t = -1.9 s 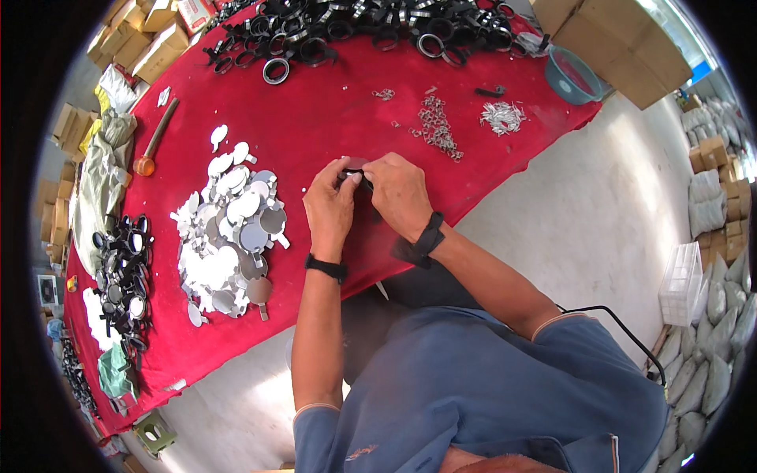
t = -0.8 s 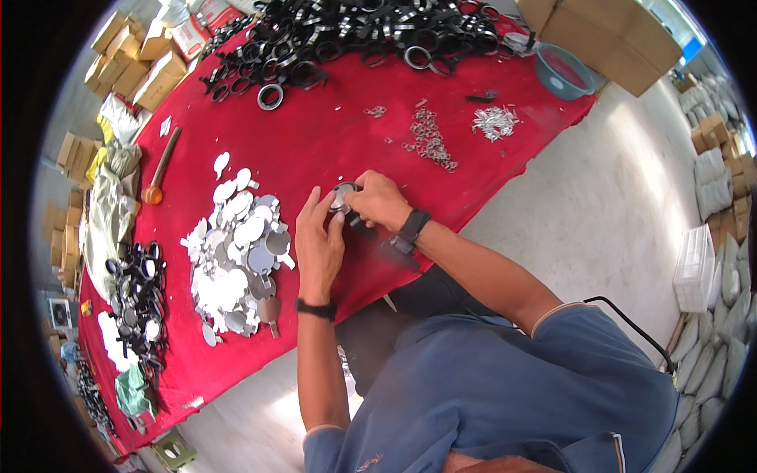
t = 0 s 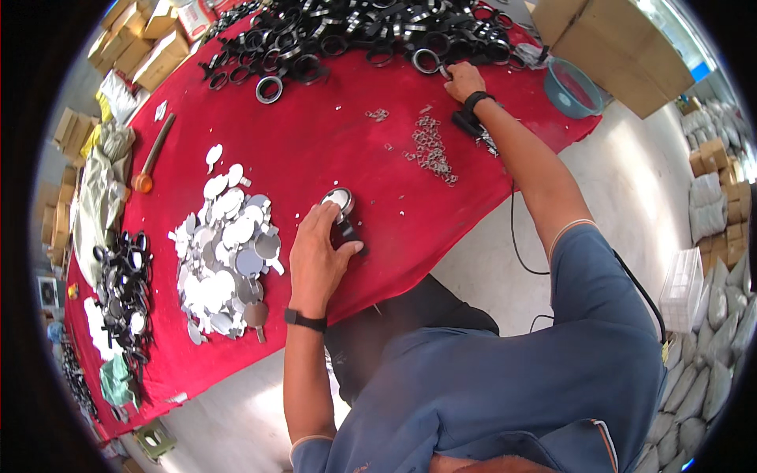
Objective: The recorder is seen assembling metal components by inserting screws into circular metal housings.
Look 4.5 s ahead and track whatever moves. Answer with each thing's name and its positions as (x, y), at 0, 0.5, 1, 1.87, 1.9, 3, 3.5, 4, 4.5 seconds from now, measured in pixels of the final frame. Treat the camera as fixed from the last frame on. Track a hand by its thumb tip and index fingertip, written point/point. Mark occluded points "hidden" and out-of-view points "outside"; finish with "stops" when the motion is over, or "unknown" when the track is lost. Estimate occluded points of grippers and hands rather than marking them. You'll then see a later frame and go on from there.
small metal spring: hidden hidden hidden (426, 144) (423, 151) (400, 209) (399, 217) (386, 208) (342, 216)
left hand: (352, 247)/(332, 209) (353, 249)/(333, 211) (351, 247)/(332, 207) (353, 244)/(334, 206) (353, 243)/(334, 206) (353, 244)/(333, 206) (355, 244)/(334, 206) (355, 243)/(335, 206) (342, 232)/(335, 203)
right hand: (446, 81)/(447, 73) (439, 98)/(437, 90) (461, 186)/(458, 174) (426, 143)/(428, 142) (424, 144)/(427, 143) (403, 204)/(401, 196) (405, 211)/(404, 206) (393, 201)/(391, 199) (357, 217)/(349, 212)

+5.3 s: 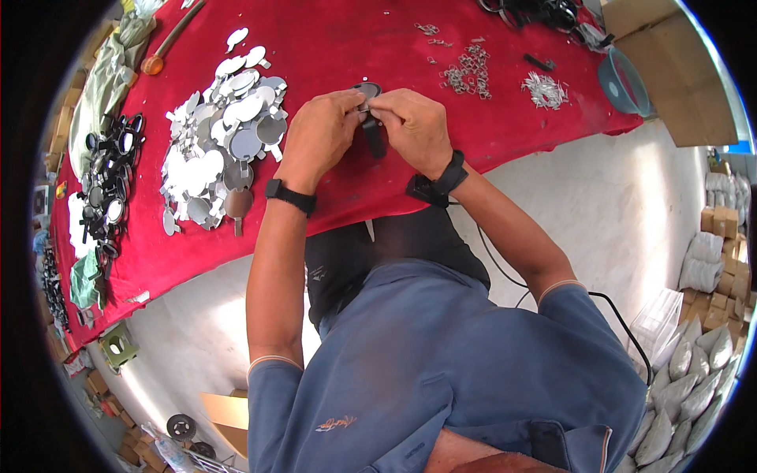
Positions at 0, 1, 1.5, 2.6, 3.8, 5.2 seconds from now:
small silver pin: hidden (535, 109) (523, 104) (367, 108) stops
right hand: (381, 110)/(375, 104) (537, 110)/(541, 110) (525, 104)/(528, 102) (380, 112)/(372, 105) (383, 135)/(374, 111) (375, 127)/(369, 106)

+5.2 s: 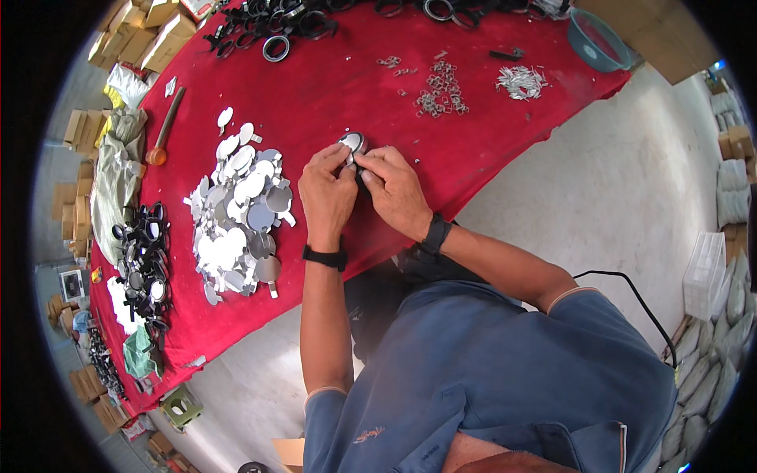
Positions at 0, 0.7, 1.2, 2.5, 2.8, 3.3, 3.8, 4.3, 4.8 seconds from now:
black handle-shaped tool: (505, 54) (505, 54) (505, 54) (438, 67) (370, 134) (366, 146) (363, 144) (392, 169) (374, 151)
left hand: (348, 164)/(348, 145) (350, 166)/(345, 145) (364, 171)/(350, 144) (375, 178)/(351, 145) (384, 170)/(355, 142) (375, 156)/(361, 139) (374, 156)/(363, 135) (381, 165)/(353, 136) (378, 166)/(352, 135)
right hand: (369, 173)/(357, 156) (374, 174)/(362, 156) (377, 173)/(364, 149) (446, 80)/(441, 66) (382, 140)/(383, 129) (375, 155)/(384, 136) (373, 150)/(382, 139) (407, 168)/(406, 162) (377, 152)/(383, 140)

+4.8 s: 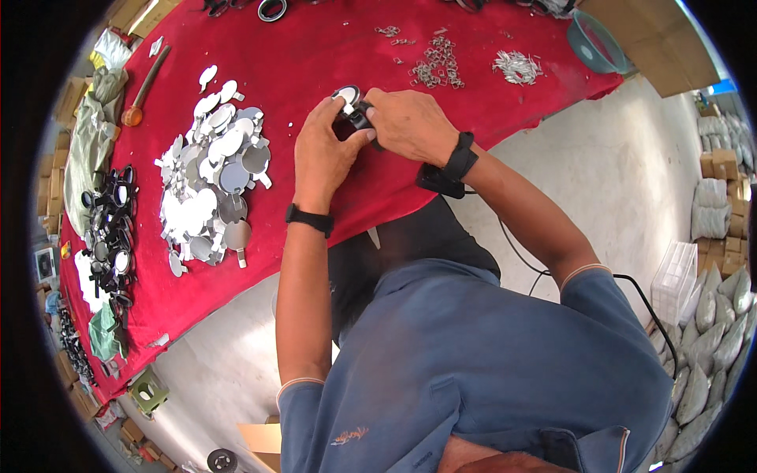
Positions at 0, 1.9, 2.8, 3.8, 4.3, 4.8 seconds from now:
black ring housing with silver rim: (348, 102) (388, 103) (336, 118) hidden hidden hidden
round metal lid with tab: (345, 96) (371, 101) (322, 117) hidden hidden hidden
black ring housing with silver rim: (272, 8) (272, 8) (272, 8) (272, 8) (258, 15) (301, 38)
black handle-shaped tool: (365, 112) (410, 99) (339, 112) (458, 98) (448, 103) (452, 102)
left hand: (365, 132)/(341, 98) (373, 172)/(356, 102) (331, 166)/(330, 149) (199, 84)/(192, 82) (271, 32)/(265, 15) (306, 56)/(297, 52)
right hand: (366, 117)/(374, 106) (380, 110)/(380, 78) (333, 120)/(339, 87) (455, 99)/(458, 78) (442, 109)/(445, 86) (446, 105)/(450, 84)

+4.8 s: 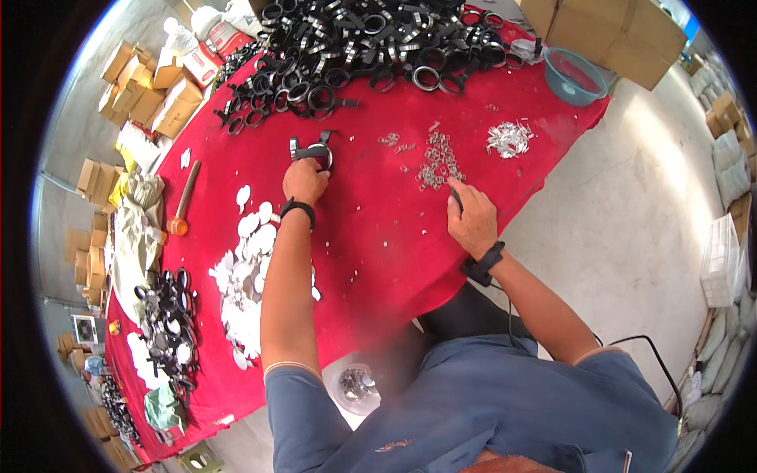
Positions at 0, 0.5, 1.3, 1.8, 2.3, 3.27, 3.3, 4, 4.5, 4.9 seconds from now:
black ring housing with silver rim: (318, 156) (368, 213) (378, 228) (381, 226) (373, 234) (373, 236) (372, 237) (380, 236) stops
round metal lid with tab: hidden hidden (299, 337) (282, 341) (267, 312) (370, 225) (370, 226) (379, 226) stops
black ring housing: (299, 149) (293, 209) stops
black handle-shaped tool: (457, 200) (463, 163) (489, 169) stops
left hand: (327, 172)/(318, 169) (375, 232)/(361, 233) (310, 342)/(286, 332) (294, 338)/(288, 333) (265, 314)/(276, 311) (375, 240)/(353, 221) (379, 239)/(357, 218) (386, 238)/(374, 222) stops
right hand: (454, 200)/(453, 180) (451, 169)/(455, 143) (406, 249)/(406, 228) (412, 253)/(413, 232) (385, 273)/(382, 254) (389, 228)/(386, 220) (387, 229)/(384, 221) (399, 234)/(395, 228) (399, 235)/(396, 231) (398, 217)/(408, 224)

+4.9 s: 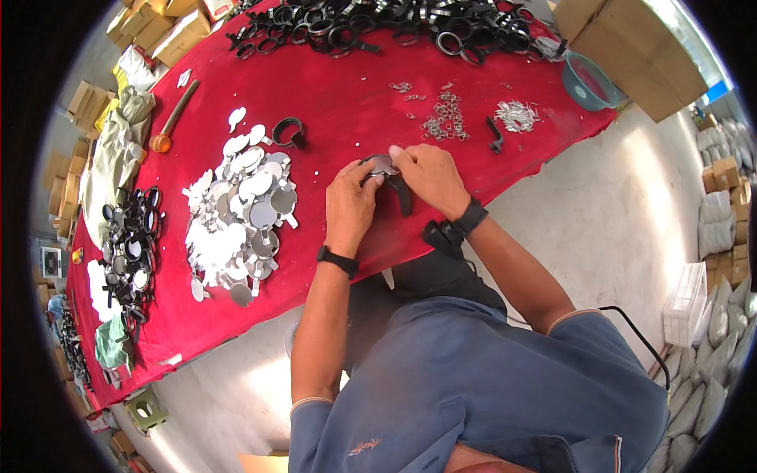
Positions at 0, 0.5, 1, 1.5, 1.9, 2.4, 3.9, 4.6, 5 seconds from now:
black ring housing with silver rim: (381, 173) (379, 175) (382, 184) (367, 170) (364, 164) (363, 159) stops
round metal lid with tab: (380, 164) (379, 174) (381, 184) (366, 160) (363, 159) (362, 154) stops
small metal spring: hidden hidden hidden hidden (411, 114) (399, 131) (367, 169) hidden hidden
left hand: (377, 179)/(372, 162) (364, 182)/(353, 164) (370, 186)/(370, 177) (378, 200)/(364, 162) (374, 197)/(361, 169) (376, 189)/(360, 163) (363, 173)/(359, 160) (355, 174)/(352, 158) (353, 173)/(348, 158)
right hand: (396, 156)/(404, 167) (390, 174)/(391, 161) (390, 182)/(393, 169) (363, 160)/(363, 166) (413, 108)/(410, 104) (404, 129)/(399, 128) (386, 180)/(376, 170) (390, 183)/(383, 175) (532, 128)/(533, 123)

